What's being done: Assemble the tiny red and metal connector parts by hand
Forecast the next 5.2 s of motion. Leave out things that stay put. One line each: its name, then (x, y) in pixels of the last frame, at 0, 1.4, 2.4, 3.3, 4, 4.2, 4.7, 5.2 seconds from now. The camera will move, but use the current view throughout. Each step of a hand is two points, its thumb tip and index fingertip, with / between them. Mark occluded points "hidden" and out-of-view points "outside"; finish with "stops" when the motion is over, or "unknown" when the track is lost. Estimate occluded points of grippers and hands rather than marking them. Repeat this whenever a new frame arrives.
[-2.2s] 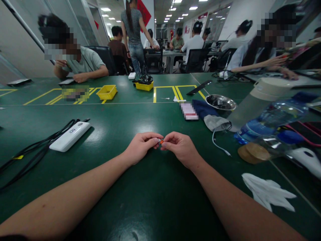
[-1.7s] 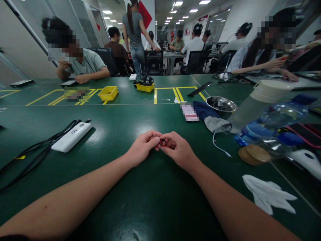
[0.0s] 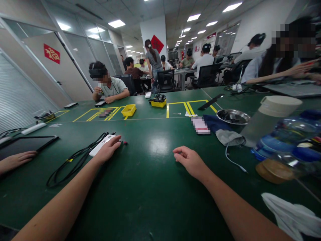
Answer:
dark red and metal connector: (125, 143) (162, 152) (169, 157) (170, 152) stops
orange-red and metal connector: hidden (166, 157) hidden (175, 153) stops
left hand: (121, 143)/(122, 137) (160, 156)/(169, 149) (168, 158)/(174, 156) (171, 155)/(173, 150) (169, 153)/(173, 149) (170, 154)/(173, 149) stops
right hand: (176, 155)/(174, 153) (183, 156)/(175, 151) (177, 158)/(175, 157) (178, 152)/(177, 151) (178, 151)/(176, 151) (177, 153)/(176, 150) stops

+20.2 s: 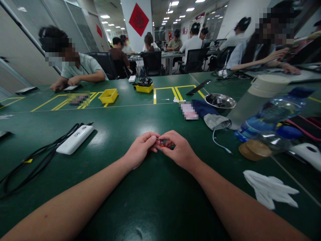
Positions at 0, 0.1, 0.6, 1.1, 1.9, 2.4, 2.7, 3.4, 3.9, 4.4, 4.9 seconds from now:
dark red and metal connector: (159, 141) (159, 142) (155, 139) hidden hidden hidden hidden hidden hidden (151, 149) (158, 145)
orange-red and metal connector: (162, 143) (162, 144) (156, 143) hidden hidden hidden hidden hidden (166, 155) (165, 149) (164, 147)
left hand: (158, 137)/(161, 138) (160, 141)/(164, 139) (155, 137)/(157, 137) (162, 149)/(159, 147) (164, 151)/(167, 138) (130, 140)/(131, 141) (95, 145)/(98, 141) (108, 131)/(118, 129) (156, 151)/(158, 146) (155, 150)/(155, 149) (158, 146)/(157, 142)
right hand: (162, 148)/(158, 140) (162, 148)/(159, 140) (162, 142)/(161, 134) (163, 143)/(161, 136) (165, 140)/(162, 137) (165, 139)/(163, 138) (164, 140)/(162, 140) (164, 140)/(162, 142) (172, 144)/(165, 142) (168, 152)/(164, 151) (166, 145)/(164, 145)

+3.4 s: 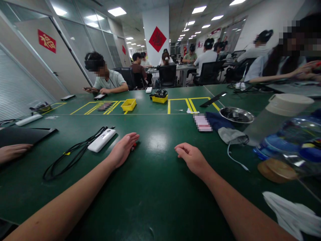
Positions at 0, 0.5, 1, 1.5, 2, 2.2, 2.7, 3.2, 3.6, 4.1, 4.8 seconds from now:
dark red and metal connector: hidden hidden (165, 155) (171, 152) stops
orange-red and metal connector: hidden (179, 163) (178, 158) (177, 155) (176, 152) stops
left hand: (130, 136)/(137, 134) (170, 158)/(172, 154) (169, 157)/(169, 156) (172, 153)/(171, 150) (171, 151)/(172, 148) (171, 151)/(173, 149) (172, 152)/(173, 150) (173, 153)/(173, 150) (174, 155)/(174, 151) (172, 154)/(173, 150) (173, 155)/(172, 148)
right hand: (178, 148)/(175, 151) (184, 153)/(178, 151) (181, 161)/(177, 159) (179, 154)/(177, 153) (178, 152)/(177, 150) (178, 151)/(176, 150) (178, 152)/(176, 151) (178, 152)/(176, 151) (178, 152)/(176, 151) (179, 151)/(177, 151) (177, 154)/(176, 152)

